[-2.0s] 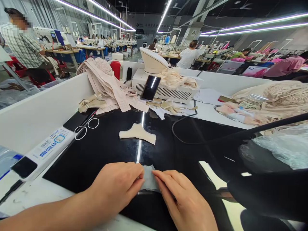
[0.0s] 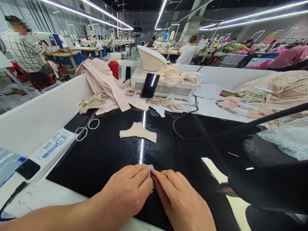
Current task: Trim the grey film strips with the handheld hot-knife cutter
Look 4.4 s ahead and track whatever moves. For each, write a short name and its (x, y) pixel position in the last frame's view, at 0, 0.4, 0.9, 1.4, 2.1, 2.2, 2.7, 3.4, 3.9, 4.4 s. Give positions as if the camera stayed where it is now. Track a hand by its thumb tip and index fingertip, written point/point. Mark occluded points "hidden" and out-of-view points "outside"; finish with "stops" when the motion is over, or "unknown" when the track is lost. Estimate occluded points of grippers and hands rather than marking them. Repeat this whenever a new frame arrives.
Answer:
grey translucent film piece: (150, 172) (151, 171) (157, 182) (160, 188) stops
black hot-knife cutter: (278, 186) (278, 186) (278, 186) outside (256, 146) (255, 146) (259, 143) (240, 140) (260, 141) (258, 146)
left hand: (151, 185)/(153, 179) (155, 190)/(152, 177) (161, 199)/(153, 182) (162, 204)/(155, 186) (160, 202)/(155, 186) (160, 201)/(154, 186) (159, 202)/(154, 186) (156, 199)/(155, 185) (160, 203)/(156, 185) (164, 209)/(157, 186)

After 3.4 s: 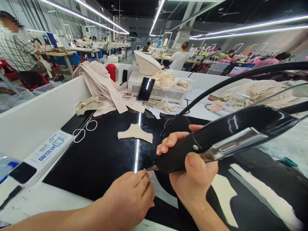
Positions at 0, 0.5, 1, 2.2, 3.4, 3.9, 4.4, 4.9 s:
grey translucent film piece: (156, 186) (157, 186) (158, 186) (154, 184) (147, 182) (136, 183) stops
black hot-knife cutter: (224, 139) (240, 140) (242, 144) hidden hidden (199, 155) (196, 156) (185, 150)
left hand: (153, 197)/(152, 183) (157, 201)/(153, 184) (161, 205)/(153, 184) outside/(170, 203) (130, 189)/(137, 178) (126, 181)/(128, 182) (124, 188)/(132, 184) (123, 194)/(130, 187)
right hand: (186, 147)/(190, 129) (198, 148)/(202, 128) (196, 149)/(202, 133) (289, 215)/(273, 169) (213, 194)/(219, 158) (164, 167)/(173, 141) (165, 166)/(173, 141) (155, 162)/(163, 138)

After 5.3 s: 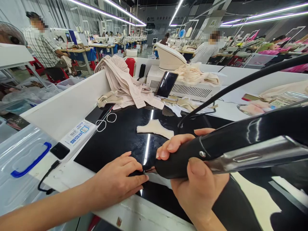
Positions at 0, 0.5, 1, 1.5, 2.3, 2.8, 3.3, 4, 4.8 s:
grey translucent film piece: (154, 178) (149, 176) (162, 185) (165, 185) (164, 181) (160, 183) (154, 185) (162, 170) (165, 177)
black hot-knife cutter: (233, 146) (224, 151) (280, 163) (304, 164) (276, 153) (278, 158) (258, 171) outside outside
left hand: (142, 184)/(149, 179) (138, 172)/(144, 173) (142, 184)/(147, 186) (150, 192)/(165, 177) (147, 194)/(163, 171) (147, 197)/(166, 170) (147, 197)/(167, 171) (142, 157)/(143, 162) (169, 202)/(172, 170)
right hand: (188, 152)/(195, 133) (190, 160)/(193, 137) (246, 167)/(240, 137) (230, 165)/(239, 142) (216, 158)/(219, 138) (208, 161)/(218, 141) (204, 173)/(209, 149) (252, 158)/(258, 138) (246, 161)/(255, 145)

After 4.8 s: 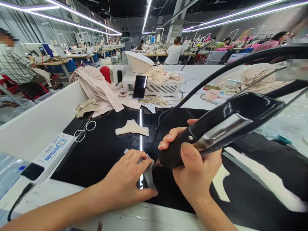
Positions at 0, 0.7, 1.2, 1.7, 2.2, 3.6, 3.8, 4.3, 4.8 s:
grey translucent film piece: (148, 172) (148, 173) (148, 172) (149, 171) (154, 177) (154, 168) (154, 168) (152, 169) (156, 173)
black hot-knife cutter: (219, 128) (223, 140) (235, 152) (235, 151) (255, 139) (237, 141) (229, 144) (227, 153) (263, 148)
left hand: (153, 195)/(153, 163) (154, 195)/(154, 161) (153, 194)/(155, 164) (153, 191)/(154, 163) (150, 178)/(156, 181) (145, 191)/(156, 181) (146, 194)/(156, 181) (148, 199)/(156, 182) (153, 203)/(153, 187)
right hand: (181, 140)/(191, 126) (183, 151)/(191, 133) (197, 164)/(199, 138) (193, 160)/(200, 138) (210, 143)/(222, 129) (197, 152)/(202, 131) (191, 159)/(196, 136) (185, 167)/(189, 140) (216, 153)/(223, 133)

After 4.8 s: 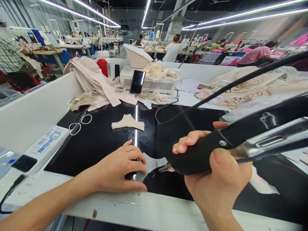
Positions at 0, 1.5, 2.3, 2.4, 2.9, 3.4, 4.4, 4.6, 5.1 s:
grey translucent film piece: (150, 164) (152, 165) (146, 165) (145, 165) (135, 145) (130, 120) stops
black hot-knife cutter: (248, 137) (250, 133) (277, 116) stops
grey translucent film piece: hidden hidden hidden hidden hidden hidden (203, 160) (203, 160) (206, 167)
left hand: (147, 191)/(147, 177) (146, 190)/(158, 169) (137, 156)/(138, 158) (137, 155)/(138, 158) (133, 137)/(132, 135) (126, 118)/(125, 118) (140, 138)/(139, 141) (158, 158)/(157, 162) (185, 180)/(189, 177)
right hand: (207, 142)/(214, 125) (209, 135)/(222, 124) (181, 157)/(178, 154) (159, 157)/(152, 150) (145, 137)/(143, 142) (133, 118)/(134, 117) (191, 174)/(185, 177) (206, 174)/(200, 173) (210, 173)/(199, 174)

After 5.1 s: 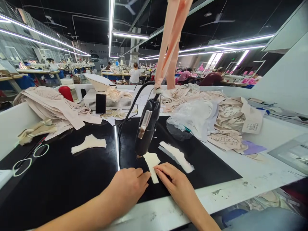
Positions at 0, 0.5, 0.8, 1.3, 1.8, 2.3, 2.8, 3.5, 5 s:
grey translucent film piece: (153, 164) (156, 160) (168, 136) (155, 184) (120, 185) (107, 178) (103, 181) (96, 186) (103, 174)
left hand: (144, 182)/(147, 178) (151, 190)/(149, 176) (152, 188)/(150, 175) (138, 165)/(145, 174) (121, 171)/(123, 171) (106, 167)/(105, 170) (106, 168)/(104, 170) (105, 167)/(103, 173) (96, 176)/(103, 174)
right hand: (157, 168)/(153, 173) (160, 153)/(159, 158) (176, 134)/(171, 136) (171, 164)/(158, 172) (135, 171)/(132, 165) (122, 174)/(124, 179) (115, 183)/(116, 190) (111, 174)/(112, 181) (181, 147)/(179, 151)

